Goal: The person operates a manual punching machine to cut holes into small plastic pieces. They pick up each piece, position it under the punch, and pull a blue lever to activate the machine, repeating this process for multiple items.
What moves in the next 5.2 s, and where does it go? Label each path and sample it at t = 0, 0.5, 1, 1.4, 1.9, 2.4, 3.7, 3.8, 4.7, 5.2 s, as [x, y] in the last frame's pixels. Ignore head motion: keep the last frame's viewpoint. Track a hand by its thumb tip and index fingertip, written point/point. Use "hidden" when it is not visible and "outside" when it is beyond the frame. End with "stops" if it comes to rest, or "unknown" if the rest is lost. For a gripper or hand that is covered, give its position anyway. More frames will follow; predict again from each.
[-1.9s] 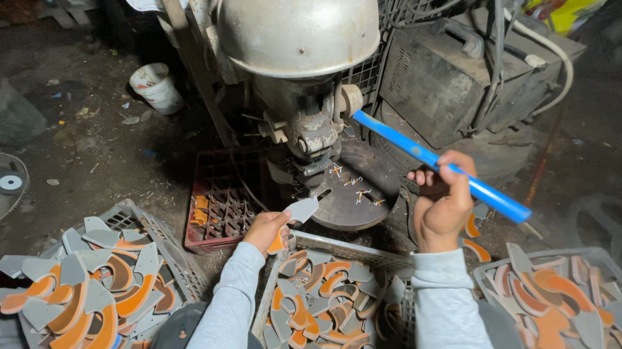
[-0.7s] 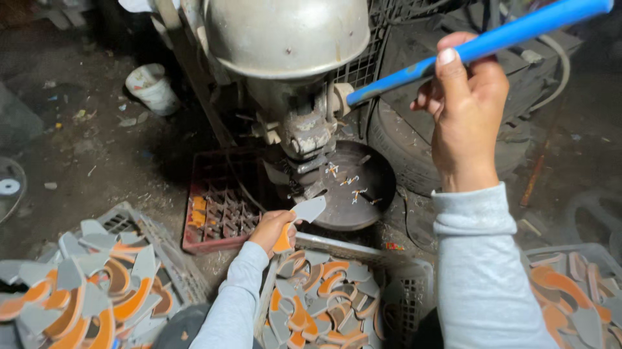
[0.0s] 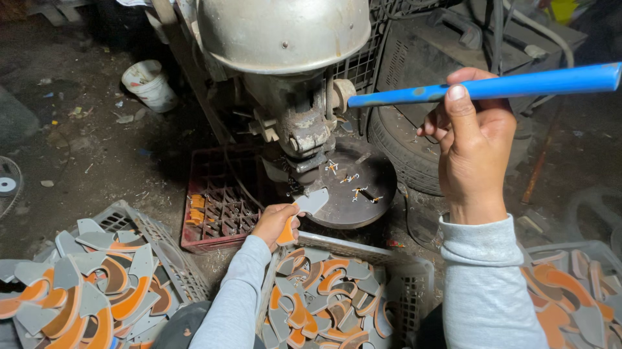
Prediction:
blue press lever: [484, 88] [483, 94] [469, 128] [404, 169] [408, 174] [420, 46] [472, 99] [472, 104] [429, 165] [394, 165]
right hand: [455, 87]/[456, 78] [457, 95]/[456, 85] [459, 129]/[453, 120] [425, 184]/[420, 177] [424, 179]/[423, 169] [442, 8]/[436, 21] [455, 91]/[454, 92] [454, 96]/[452, 97] [438, 171]/[436, 162] [410, 185]/[412, 178]

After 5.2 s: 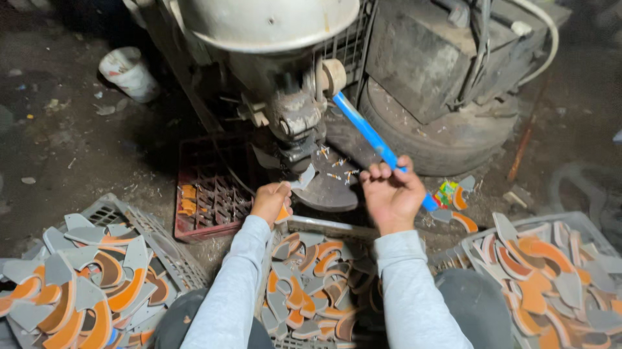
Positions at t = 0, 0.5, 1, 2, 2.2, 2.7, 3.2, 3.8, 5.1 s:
blue press lever: [385, 151] [410, 37] [462, 86] [471, 101] [482, 75] [470, 39] [462, 54] [456, 72] [403, 156]
curved gray and orange plastic piece: [294, 189] [284, 223] [62, 274] hidden hidden hidden hidden hidden hidden
curved gray and orange plastic piece: hidden hidden hidden [345, 281] [304, 231] [284, 208] stops
left hand: [289, 187]/[291, 197] [280, 223]/[279, 231] [73, 280]/[50, 274] [339, 287]/[342, 276] [301, 231]/[300, 237] [283, 205]/[287, 209] [279, 203]/[284, 206] [280, 204]/[285, 207] [282, 201]/[284, 214]
right hand: [401, 171]/[403, 163] [439, 7]/[428, 16] [451, 85]/[445, 81] [450, 99]/[447, 88] [451, 73]/[445, 70] [447, 39]/[440, 41] [447, 55]/[440, 53] [444, 70]/[442, 69] [419, 171]/[417, 164]

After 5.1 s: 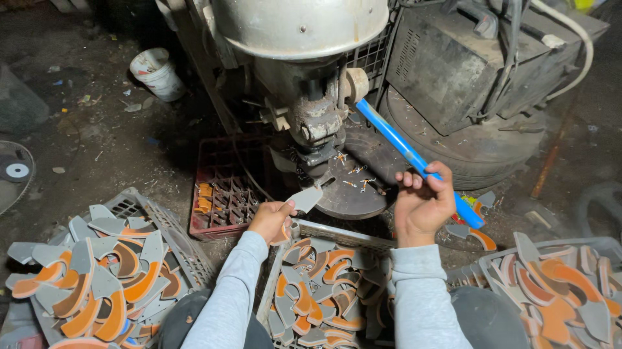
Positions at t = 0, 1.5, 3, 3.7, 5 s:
blue press lever: [419, 163] [492, 66] [398, 162] [421, 43] [470, 142]
curved gray and orange plastic piece: [294, 207] [310, 196] [312, 197] [311, 189] [311, 191]
left hand: [293, 202]/[295, 215] [302, 197]/[310, 205] [307, 197]/[311, 206] [299, 190]/[303, 200] [301, 187]/[302, 199]
right hand: [435, 179]/[433, 171] [479, 62]/[471, 62] [415, 187]/[416, 177] outside/[459, 18] [465, 133]/[463, 125]

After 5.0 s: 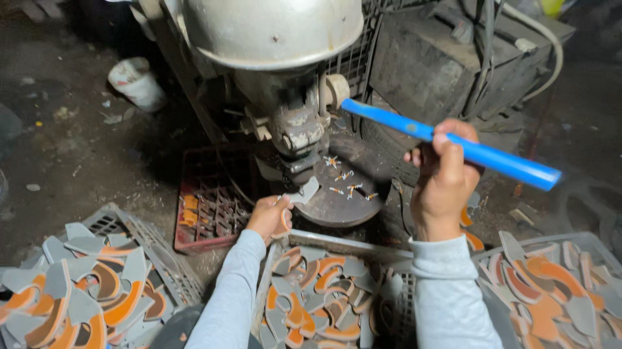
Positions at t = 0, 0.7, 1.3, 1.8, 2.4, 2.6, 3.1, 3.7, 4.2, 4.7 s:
blue press lever: [450, 143] [384, 166] [436, 49] [477, 86] [477, 105] [483, 102] [481, 106] [479, 58] [476, 25] [478, 39]
curved gray and orange plastic piece: [294, 200] [296, 198] [297, 219] [154, 259] [86, 320] stops
curved gray and orange plastic piece: hidden hidden hidden hidden hidden hidden [340, 286] [290, 226] [282, 218] [282, 215]
left hand: [289, 193]/[291, 204] [290, 192]/[291, 203] [293, 218]/[294, 226] [157, 261]/[150, 264] [309, 308]/[312, 299] [310, 298]/[309, 289] [328, 288]/[335, 281] [287, 222]/[293, 221] [280, 215]/[286, 217] [280, 213]/[286, 213]
right hand: [445, 135]/[442, 126] [401, 183]/[400, 177] [453, 30]/[442, 40] [448, 81]/[447, 81] [448, 99]/[447, 96] [450, 97]/[450, 93] [452, 102]/[451, 96] [441, 57]/[441, 53] [434, 31]/[434, 31] [439, 42]/[438, 48]

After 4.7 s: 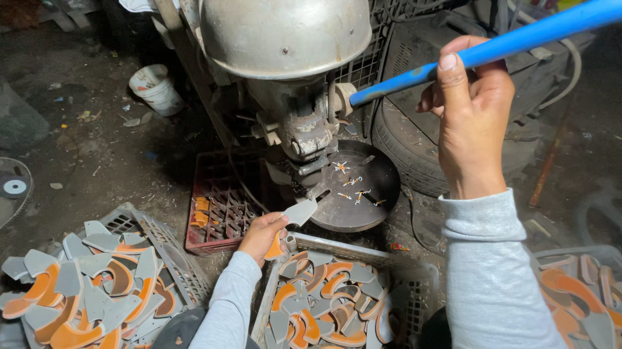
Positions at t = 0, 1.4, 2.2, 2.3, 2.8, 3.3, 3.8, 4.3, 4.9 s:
blue press lever: [484, 53] [411, 176] [497, 50] [457, 41] [491, 72] [487, 97] [480, 98] [475, 104] [416, 175]
curved gray and orange plastic piece: [289, 220] [289, 219] [291, 221] [295, 214] [302, 213] stops
left hand: [287, 218]/[293, 219] [288, 218]/[295, 223] [291, 216]/[295, 222] [291, 214]/[294, 219] [299, 213]/[302, 217] [298, 211]/[305, 217] stops
right hand: [445, 56]/[445, 61] [429, 188]/[423, 183] [467, 40]/[452, 47] [456, 25]/[446, 33] [455, 69]/[450, 70] [455, 92]/[453, 89] [456, 92]/[453, 94] [455, 96]/[453, 96] [433, 186]/[429, 181]

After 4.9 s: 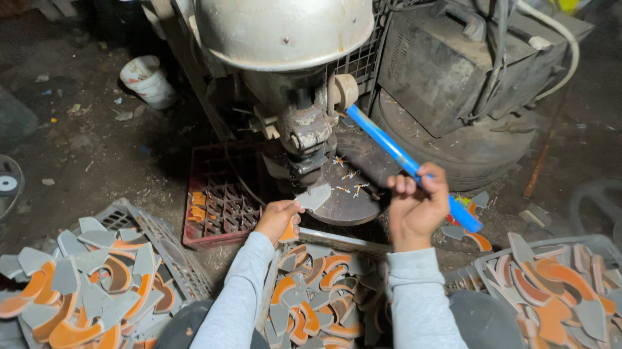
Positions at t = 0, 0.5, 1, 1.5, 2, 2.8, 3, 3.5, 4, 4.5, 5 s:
blue press lever: [413, 168] [433, 163] [426, 47] [474, 68] [472, 84] [402, 169] [395, 176] [421, 61] [470, 135] [462, 143] [459, 140]
curved gray and orange plastic piece: [301, 206] [301, 206] [296, 202] [294, 202] [294, 200] [300, 200] [306, 205] [304, 226] [168, 269] [119, 298] [119, 298]
left hand: [299, 204]/[303, 213] [298, 200]/[303, 209] [294, 197]/[296, 207] [294, 196]/[296, 207] [294, 196]/[296, 207] [297, 196]/[299, 205] [298, 198]/[299, 206] [297, 220]/[297, 228] [151, 268]/[151, 265] [315, 313]/[317, 305] [325, 306]/[312, 280]
right hand: [431, 178]/[427, 174] [442, 162]/[437, 158] [438, 26]/[433, 29] [445, 70]/[446, 67] [447, 83]/[447, 80] [414, 188]/[414, 178] [407, 190]/[408, 180] [450, 35]/[435, 37] [455, 122]/[450, 114] [452, 137]/[445, 129] [448, 135]/[442, 128]

